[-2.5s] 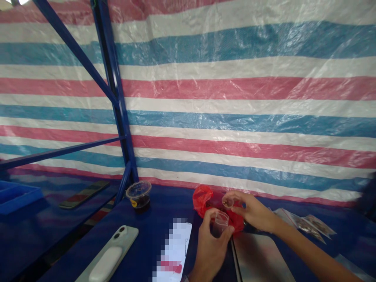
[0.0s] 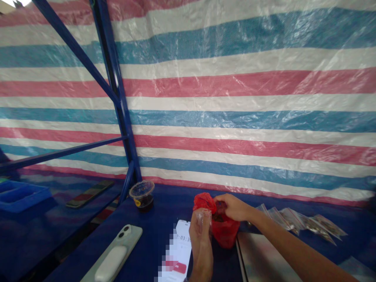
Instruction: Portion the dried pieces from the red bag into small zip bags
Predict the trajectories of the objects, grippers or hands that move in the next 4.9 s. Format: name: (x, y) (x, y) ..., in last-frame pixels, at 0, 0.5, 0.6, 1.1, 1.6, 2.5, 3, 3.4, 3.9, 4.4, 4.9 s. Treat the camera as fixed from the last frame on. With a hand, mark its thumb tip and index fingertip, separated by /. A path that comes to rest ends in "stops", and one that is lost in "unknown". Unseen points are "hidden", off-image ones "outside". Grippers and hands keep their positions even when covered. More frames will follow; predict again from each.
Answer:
red plastic bag of dried pieces: (217, 218) (219, 217) (220, 219) (219, 216) (219, 213) (219, 213) (219, 213) (219, 213) (226, 207) (228, 200) (228, 200)
small clear scoop cup: (221, 208) (226, 211) (226, 213) (224, 214) (226, 214) (233, 212) (229, 199) (229, 206) (234, 189) (235, 191) (227, 191)
small zip bag with dried pieces: (203, 225) (211, 228) (210, 230) (208, 227) (210, 226) (224, 230) (217, 228) (217, 228) (224, 235) (220, 227) (223, 223)
left hand: (207, 209)/(209, 211) (223, 215)/(223, 222) (221, 215)/(222, 222) (211, 213)/(212, 215) (215, 213)/(217, 217) (236, 231)/(225, 213) (229, 225)/(219, 216) (230, 224)/(221, 218) (239, 231)/(232, 226) (229, 209)/(222, 212) (234, 209)/(230, 206)
right hand: (222, 212)/(207, 210) (239, 215)/(223, 209) (236, 216)/(220, 212) (233, 217)/(217, 212) (232, 220)/(218, 215) (240, 211)/(223, 202) (229, 199)/(223, 198) (225, 204)/(225, 211) (235, 191)/(228, 184) (238, 192)/(230, 183) (230, 194)/(223, 186)

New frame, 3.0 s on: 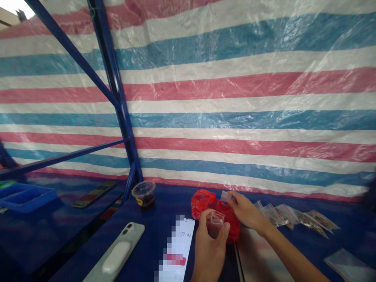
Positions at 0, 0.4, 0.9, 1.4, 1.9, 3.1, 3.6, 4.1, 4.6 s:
red plastic bag of dried pieces: (211, 208) (211, 208) (221, 202) (223, 197) (223, 197) (233, 199) (234, 195) (231, 209) (225, 199)
small clear scoop cup: (227, 197) (227, 203) (232, 187) (232, 188) (225, 189) (236, 197) (237, 196) (237, 193) (236, 190)
small zip bag with dried pieces: (216, 224) (216, 224) (223, 231) (218, 223) (221, 219) (219, 245) (225, 252) stops
left hand: (226, 221)/(217, 212) (227, 219)/(219, 214) (235, 225)/(229, 222) (226, 205)/(220, 209) (230, 205)/(227, 202) (234, 256)/(237, 249) (228, 211)/(237, 211) (217, 212)/(215, 211) (212, 209)/(209, 190)
right hand: (226, 197)/(222, 196) (223, 201)/(223, 208) (233, 189)/(226, 182) (235, 190)/(228, 181) (227, 191)/(221, 184) (234, 197)/(232, 199) (237, 196)/(234, 198) unknown

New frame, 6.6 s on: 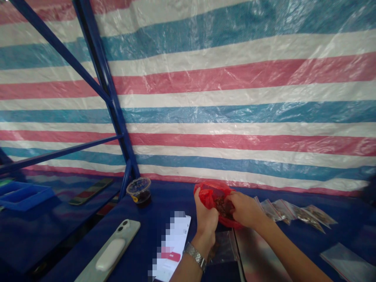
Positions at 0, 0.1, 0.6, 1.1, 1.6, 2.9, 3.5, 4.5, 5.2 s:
small clear scoop cup: (229, 205) (228, 206) (227, 205) (227, 201) (231, 201) (227, 199) (219, 201) (225, 201) (224, 205)
small zip bag with dried pieces: (223, 248) (223, 248) (223, 248) (223, 248) (223, 248) (220, 223) (213, 215) (224, 233) (220, 242)
left hand: (219, 205)/(202, 185) (218, 205)/(204, 184) (216, 206)/(202, 188) (213, 208)/(204, 187) (212, 209)/(203, 183) (226, 225)/(226, 206) (220, 214)/(218, 195) (228, 231)/(223, 213) (215, 205)/(212, 186)
right hand: (237, 209)/(227, 205) (236, 209)/(226, 204) (232, 210)/(222, 204) (229, 207)/(219, 203) (230, 205)/(220, 199) (228, 202)/(216, 194) (227, 199)/(210, 193) (233, 203)/(221, 198) (231, 205)/(219, 202)

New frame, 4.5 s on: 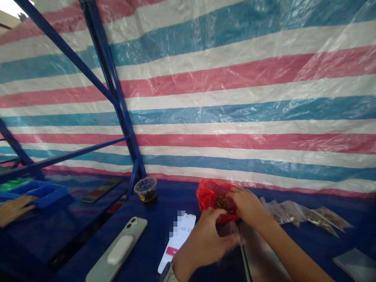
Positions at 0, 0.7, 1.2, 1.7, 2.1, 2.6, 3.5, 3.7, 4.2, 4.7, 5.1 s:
small clear scoop cup: (230, 201) (229, 206) (228, 207) (225, 206) (232, 203) (230, 205) (226, 207) (225, 210) (224, 203) (243, 213) (241, 214)
small zip bag with dried pieces: (229, 233) (226, 242) (226, 242) (226, 242) (233, 238) (228, 232) (223, 239) (223, 239) (223, 239) (230, 239) (227, 227)
left hand: (233, 232)/(228, 213) (220, 205)/(216, 186) (213, 201)/(205, 186) (212, 197)/(204, 186) (231, 243)/(234, 212) (224, 234)/(226, 218) (210, 213)/(216, 205) (211, 214)/(214, 203) (210, 210)/(209, 202) (232, 253)/(232, 234) (229, 231)/(231, 228)
right hand: (239, 204)/(226, 198) (236, 205)/(224, 202) (237, 209)/(225, 205) (230, 212)/(221, 207) (233, 204)/(230, 204) (233, 202)/(226, 202) (232, 209)/(222, 207) (232, 214)/(220, 209) (229, 207)/(220, 205) (240, 218)/(233, 215) (241, 222)/(234, 220)

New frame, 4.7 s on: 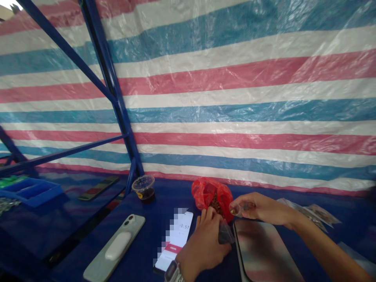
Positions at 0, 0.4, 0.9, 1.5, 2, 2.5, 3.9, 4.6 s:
small clear scoop cup: (239, 210) (237, 210) (232, 209) (225, 192) (224, 200) (223, 209) (218, 205) (218, 205)
small zip bag with dried pieces: (226, 234) (223, 223) (225, 221) (214, 214) (232, 230) (270, 254) (269, 251) (250, 231)
left hand: (228, 248)/(228, 230) (225, 227)/(228, 224) (226, 221)/(227, 214) (220, 214)/(218, 201) (230, 213)/(227, 209) (230, 212)/(232, 213) (233, 231)/(246, 236) (242, 208)/(244, 216)
right hand: (236, 215)/(229, 212) (237, 218)/(230, 216) (237, 214)/(229, 212) (228, 198)/(218, 188) (233, 206)/(234, 216) (273, 217)/(267, 217) (269, 219)/(265, 224) (259, 215)/(260, 210)

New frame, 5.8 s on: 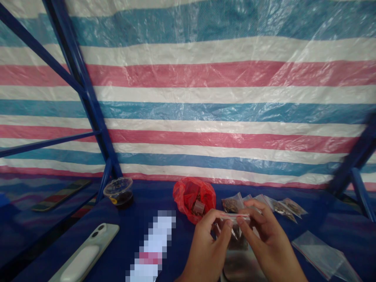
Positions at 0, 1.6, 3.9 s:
small zip bag with dried pieces: (234, 233) (233, 241) (315, 215)
left hand: (232, 218)/(233, 224) (228, 222)/(233, 232) outside/(253, 223)
right hand: (239, 215)/(240, 205) (239, 224)/(246, 220) unknown

